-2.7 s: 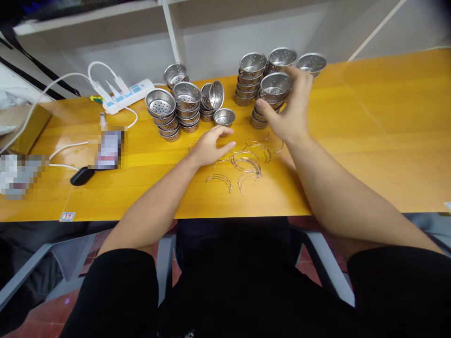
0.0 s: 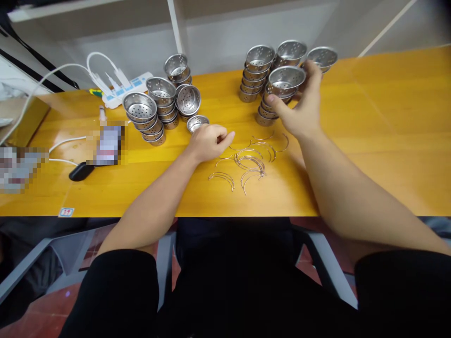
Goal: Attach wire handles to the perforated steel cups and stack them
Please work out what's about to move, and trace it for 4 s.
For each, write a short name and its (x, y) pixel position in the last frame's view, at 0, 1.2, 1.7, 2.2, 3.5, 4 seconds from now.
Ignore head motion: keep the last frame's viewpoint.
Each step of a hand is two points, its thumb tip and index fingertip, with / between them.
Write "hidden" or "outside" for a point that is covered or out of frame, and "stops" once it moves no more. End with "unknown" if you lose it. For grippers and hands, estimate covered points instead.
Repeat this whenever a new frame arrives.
stack of perforated steel cups: (277, 98) (258, 106) (291, 95) (289, 103) stops
perforated steel cup: (286, 80) (263, 92) (302, 77) (322, 63) hidden (224, 115)
perforated steel cup: hidden hidden hidden (317, 81) (249, 118) (249, 119)
left hand: (233, 133)/(217, 145) (234, 137)/(237, 118) (231, 138)/(235, 125) (232, 137)/(235, 123) unknown
right hand: (266, 106)/(269, 77) (247, 116)/(256, 86) (270, 92)/(289, 56) (265, 99)/(276, 64) (239, 128)/(245, 104) (245, 122)/(247, 98)

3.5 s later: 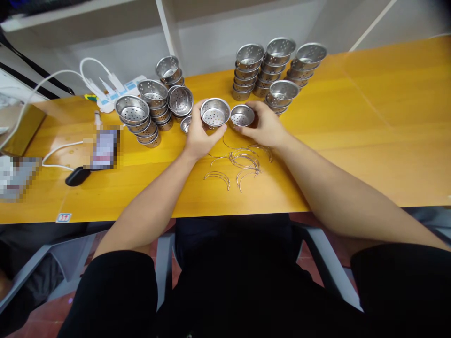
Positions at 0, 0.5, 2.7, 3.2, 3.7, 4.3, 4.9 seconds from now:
perforated steel cup: hidden (217, 115) hidden (206, 106) (210, 109) (213, 111) (213, 114)
curved wire handle: hidden hidden hidden hidden (240, 151) (235, 151) (231, 141)
right hand: (233, 127)/(238, 103) (237, 121)/(239, 97) (226, 145)/(220, 147) (234, 153)/(226, 154) (245, 164)/(237, 154) (242, 151)/(243, 154) (228, 144)/(238, 139)

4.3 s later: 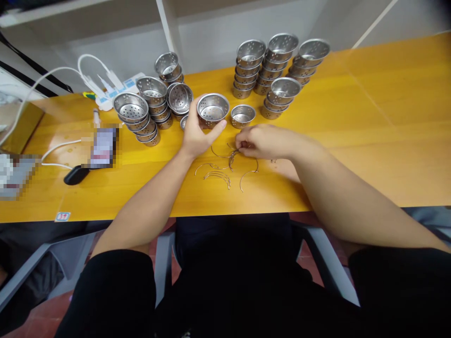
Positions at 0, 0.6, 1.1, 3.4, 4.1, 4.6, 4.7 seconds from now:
perforated steel cup: (213, 109) (213, 112) (211, 114) (212, 115) (226, 128) stops
curved wire handle: (235, 150) (232, 139) (236, 128) (238, 116) (234, 119) stops
left hand: (220, 126)/(202, 94) (223, 126)/(205, 95) (224, 127)/(210, 104) (224, 126)/(208, 102) (240, 145)/(227, 116) (244, 151)/(230, 118) (244, 150)/(230, 118)
right hand: (243, 150)/(244, 153) (229, 143)/(238, 137) (231, 132)/(246, 127) (233, 118)/(237, 116) (231, 121)/(238, 120) (226, 122)/(235, 119) (225, 122)/(234, 119)

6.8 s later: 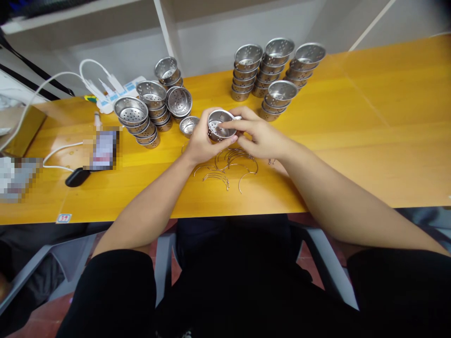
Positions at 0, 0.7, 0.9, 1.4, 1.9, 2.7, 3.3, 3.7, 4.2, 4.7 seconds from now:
perforated steel cup: (221, 125) (203, 114) (200, 113) (196, 116) (193, 119) (195, 119) (196, 120) (195, 119) (188, 119) (188, 119)
perforated steel cup: (235, 115) (235, 115) (235, 115) (235, 115) (235, 115) (235, 115) (237, 118) (238, 118) (239, 118) (223, 124)
left hand: (233, 139)/(222, 112) (219, 120)/(197, 97) (212, 125)/(197, 99) (206, 126)/(195, 107) (202, 128)/(193, 112) (205, 131)/(197, 117) (204, 130)/(197, 118) (200, 129)/(194, 118) (203, 130)/(194, 117) (230, 140)/(220, 105)
right hand: (228, 141)/(216, 132) (231, 132)/(225, 108) (230, 131)/(224, 112) (229, 130)/(226, 116) (229, 130)/(225, 125) (230, 124)/(229, 123) (230, 126)/(230, 120) (235, 130)/(234, 123) (239, 132)/(235, 127) (229, 138)/(222, 138)

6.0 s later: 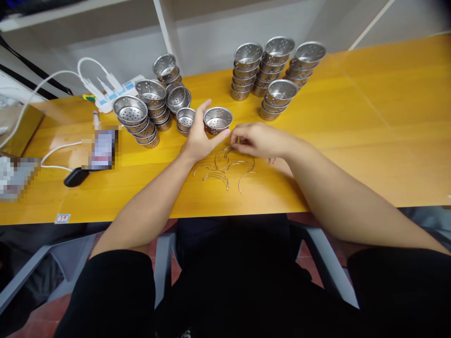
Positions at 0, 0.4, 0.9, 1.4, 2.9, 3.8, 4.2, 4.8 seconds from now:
perforated steel cup: (218, 120) (215, 120) (212, 120) (218, 119) (222, 127) (227, 131) stops
curved wire handle: (231, 147) (231, 141) (237, 127) (243, 108) (232, 117) (230, 122) (228, 127) (231, 131)
left hand: (226, 132)/(209, 98) (227, 133)/(208, 97) (228, 128)/(211, 100) (227, 136)/(213, 105) (234, 142)/(222, 117) (241, 149)/(229, 121) (235, 150)/(229, 120) (237, 149)/(231, 121)
right hand: (235, 148)/(235, 149) (231, 151)/(233, 142) (238, 139)/(241, 131) (236, 115)/(243, 115) (227, 123)/(233, 124) (227, 123)/(231, 125) (230, 138)/(226, 127) (230, 139)/(240, 131)

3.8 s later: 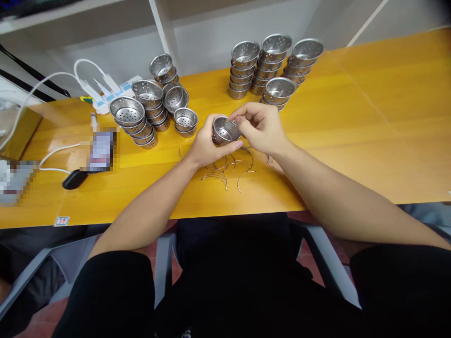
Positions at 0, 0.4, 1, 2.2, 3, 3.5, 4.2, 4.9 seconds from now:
perforated steel cup: (225, 131) (222, 130) (224, 129) (219, 121) (220, 121) (211, 112) (190, 112) (191, 109)
curved wire handle: (228, 122) (226, 127) (228, 131) (222, 123) (221, 124) hidden hidden hidden
left hand: (239, 149)/(227, 120) (234, 149)/(227, 120) (235, 149)/(229, 121) (225, 135)/(217, 104) (229, 136)/(218, 106) (222, 128)/(202, 94) (197, 123)/(186, 103) (199, 119)/(185, 111)
right hand: (224, 122)/(229, 125) (227, 138)/(224, 126) (228, 139)/(237, 131) (226, 134)/(222, 118) (225, 137)/(218, 128) (224, 136)/(216, 112) (225, 137)/(217, 121) (224, 138)/(219, 132)

